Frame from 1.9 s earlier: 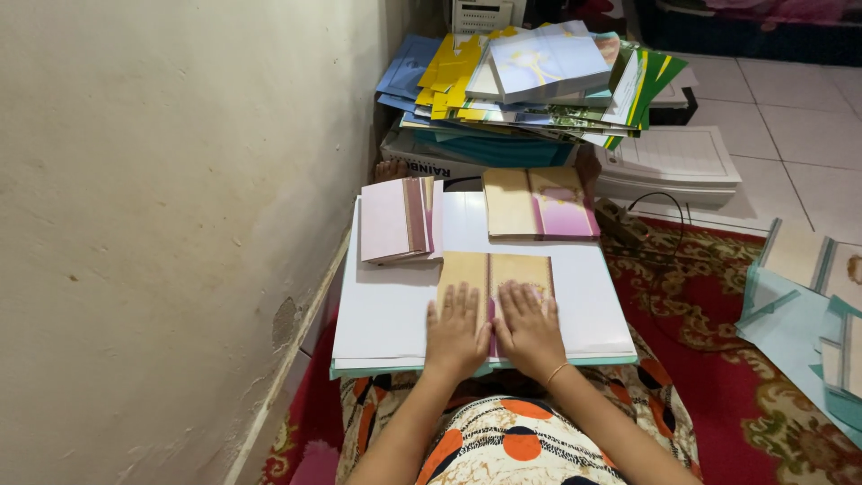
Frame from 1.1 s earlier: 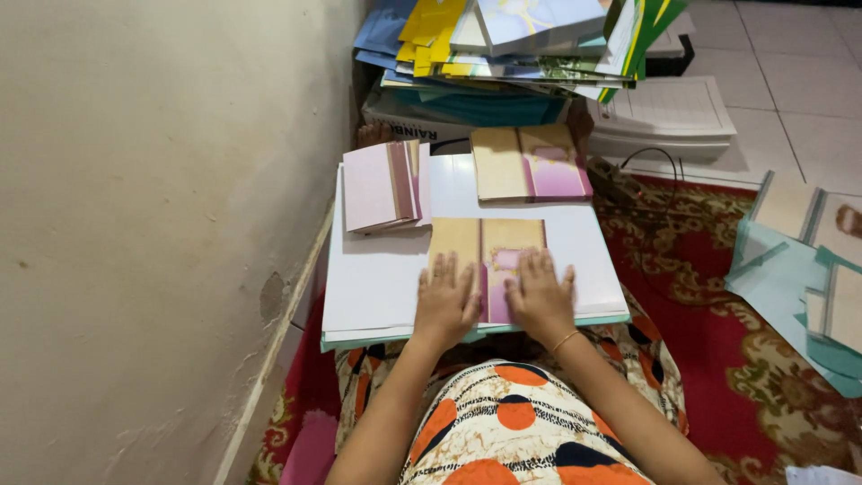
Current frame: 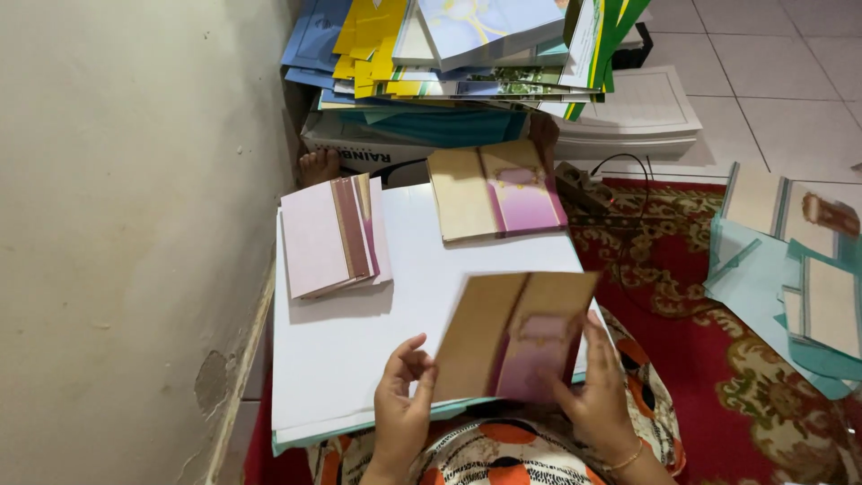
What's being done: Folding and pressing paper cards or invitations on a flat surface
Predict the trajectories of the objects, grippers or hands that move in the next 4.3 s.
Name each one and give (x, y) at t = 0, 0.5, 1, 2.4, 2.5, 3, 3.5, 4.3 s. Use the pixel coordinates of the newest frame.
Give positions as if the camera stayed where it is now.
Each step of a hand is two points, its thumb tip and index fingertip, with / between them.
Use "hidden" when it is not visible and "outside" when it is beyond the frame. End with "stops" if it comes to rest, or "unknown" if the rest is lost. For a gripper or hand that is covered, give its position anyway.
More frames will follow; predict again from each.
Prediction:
gold and purple invitation card: (512, 337) (503, 204) (493, 193) (490, 200) stops
gold and purple invitation card: (323, 237) (323, 237) (323, 237) (377, 310) (387, 324) (454, 355) (465, 346) (469, 330)
left hand: (436, 370)/(427, 338) (456, 230)/(442, 214) (453, 219)/(441, 204) (365, 361)/(361, 341) (363, 369)/(324, 353) (422, 377)/(417, 354) (440, 352)/(414, 316) (439, 332)/(420, 298)
right hand: (544, 375)/(584, 317) (560, 236)/(574, 212) (553, 216)/(561, 201) (409, 317)/(395, 308) (414, 334)/(406, 331) (507, 348)/(497, 336) (491, 343)/(493, 311) (453, 354)/(445, 317)

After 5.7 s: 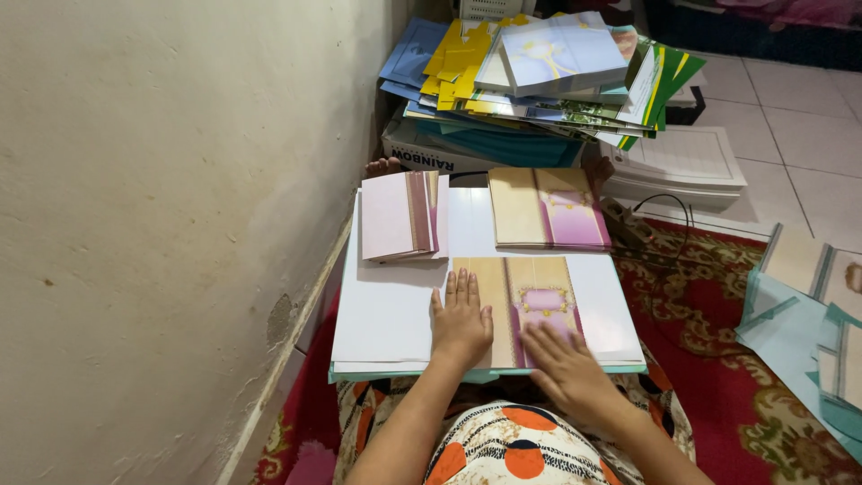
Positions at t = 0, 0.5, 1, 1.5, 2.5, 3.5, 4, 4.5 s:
right hand: (531, 368)/(522, 329) (495, 328)/(489, 295) (508, 356)/(500, 319) (497, 331)/(495, 296) (562, 362)/(569, 324) (492, 302)/(492, 271) (502, 338)/(499, 303) (507, 345)/(501, 309)

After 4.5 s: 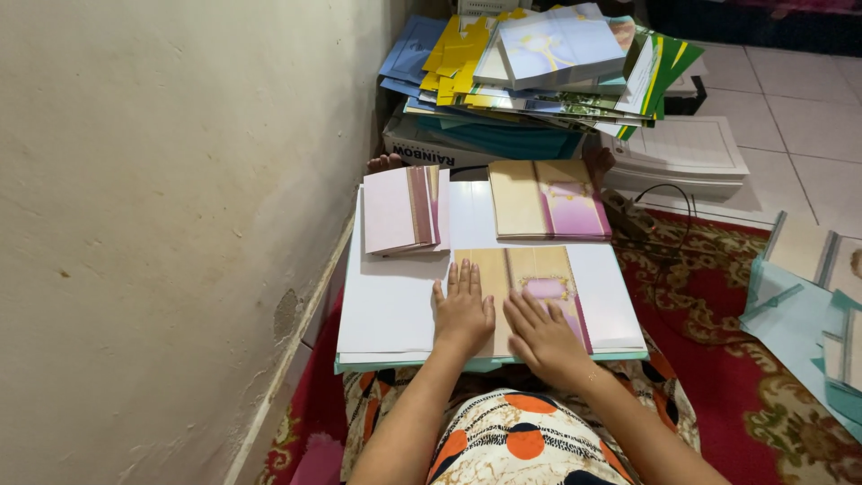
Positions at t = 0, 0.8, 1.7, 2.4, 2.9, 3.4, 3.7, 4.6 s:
left hand: (490, 297)/(476, 268) (491, 298)/(476, 269) (493, 297)/(475, 266) (493, 297)/(477, 267) (509, 310)/(493, 276) (540, 315)/(527, 271) (536, 351)/(541, 302) (538, 347)/(539, 307)
right hand: (509, 338)/(503, 303) (494, 292)/(495, 262) (510, 345)/(504, 307) (534, 355)/(529, 318) (545, 305)/(554, 276) stops

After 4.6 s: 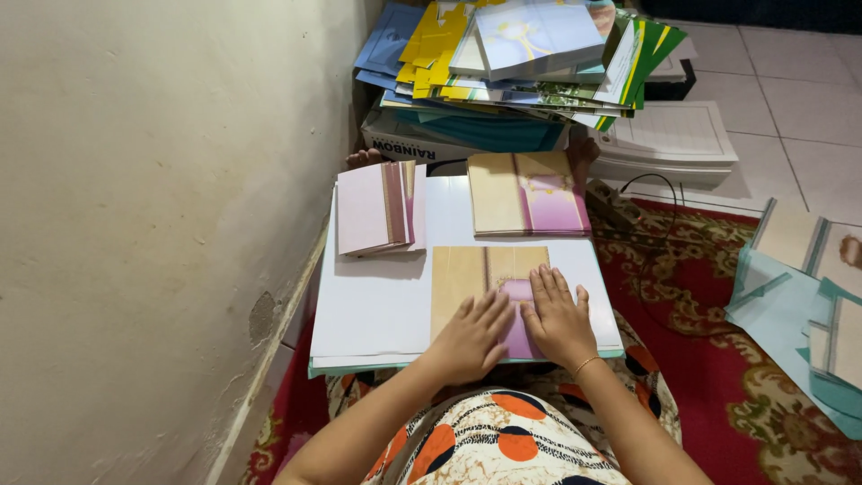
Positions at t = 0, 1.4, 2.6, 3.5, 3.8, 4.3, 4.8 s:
left hand: (508, 348)/(512, 306) (510, 287)/(486, 252) (463, 352)/(443, 311) (510, 335)/(511, 292) (512, 328)/(503, 277) (514, 292)/(495, 255) (462, 349)/(444, 308)

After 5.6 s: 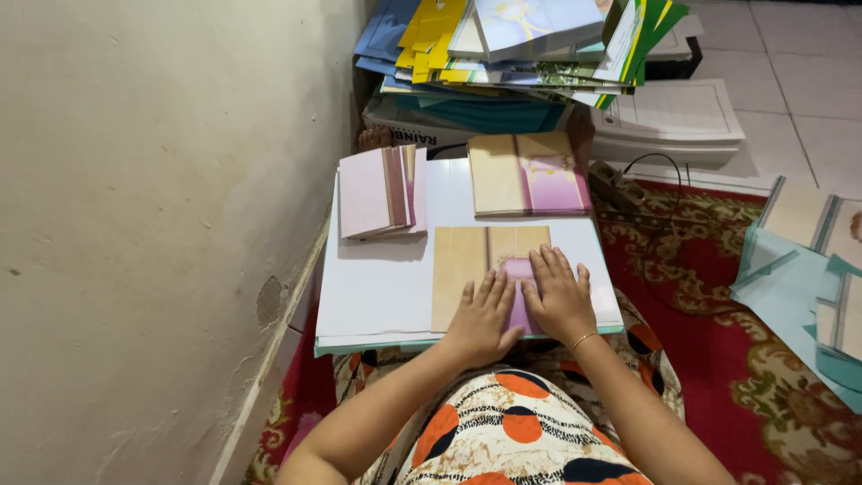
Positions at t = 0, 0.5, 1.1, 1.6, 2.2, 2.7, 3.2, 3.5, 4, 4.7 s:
gold and purple invitation card: (494, 279) (493, 284) (494, 282) (490, 285) (489, 282) (489, 279) (491, 280) (489, 291) (500, 290) (519, 173)
left hand: (526, 329)/(514, 282) (523, 313)/(506, 271) (513, 328)/(503, 283) (466, 297)/(448, 260) (484, 302)/(479, 270) (482, 300)/(465, 264) (482, 303)/(458, 264) (466, 340)/(454, 294) (454, 341)/(438, 302) (476, 195)/(471, 189)
right hand: (522, 284)/(529, 254) (522, 285)/(527, 255) (522, 283)/(528, 255) (554, 265)/(548, 248) (485, 298)/(490, 268) (486, 298)/(502, 265) (506, 292)/(511, 266) (534, 340)/(549, 292) (560, 334)/(568, 302) (573, 192)/(574, 184)

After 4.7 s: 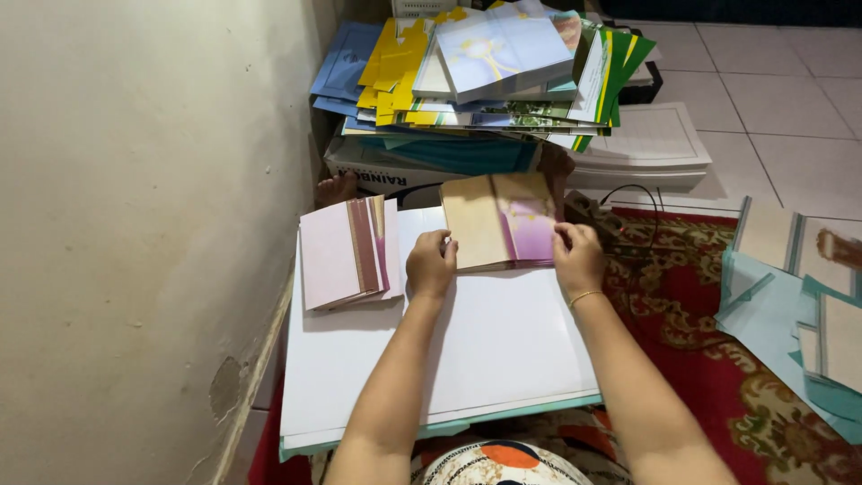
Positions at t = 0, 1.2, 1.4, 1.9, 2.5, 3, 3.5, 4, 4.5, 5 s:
gold and purple invitation card: (338, 253) (405, 315) (416, 361) (493, 374) (487, 342) (484, 347) stops
left hand: (456, 244)/(450, 237) (369, 368)/(379, 350) (387, 384)/(352, 367) (467, 413)/(447, 371) (444, 375)/(417, 336) (461, 357)/(442, 321) (457, 355)/(438, 317) stops
right hand: (556, 236)/(556, 228) (429, 335)/(420, 320) (451, 376)/(444, 373) (504, 384)/(495, 384) (534, 336)/(551, 310) (466, 360)/(462, 322) (480, 408)/(467, 364) (471, 390)/(465, 347) (459, 346)/(456, 310) (540, 412)/(536, 364)

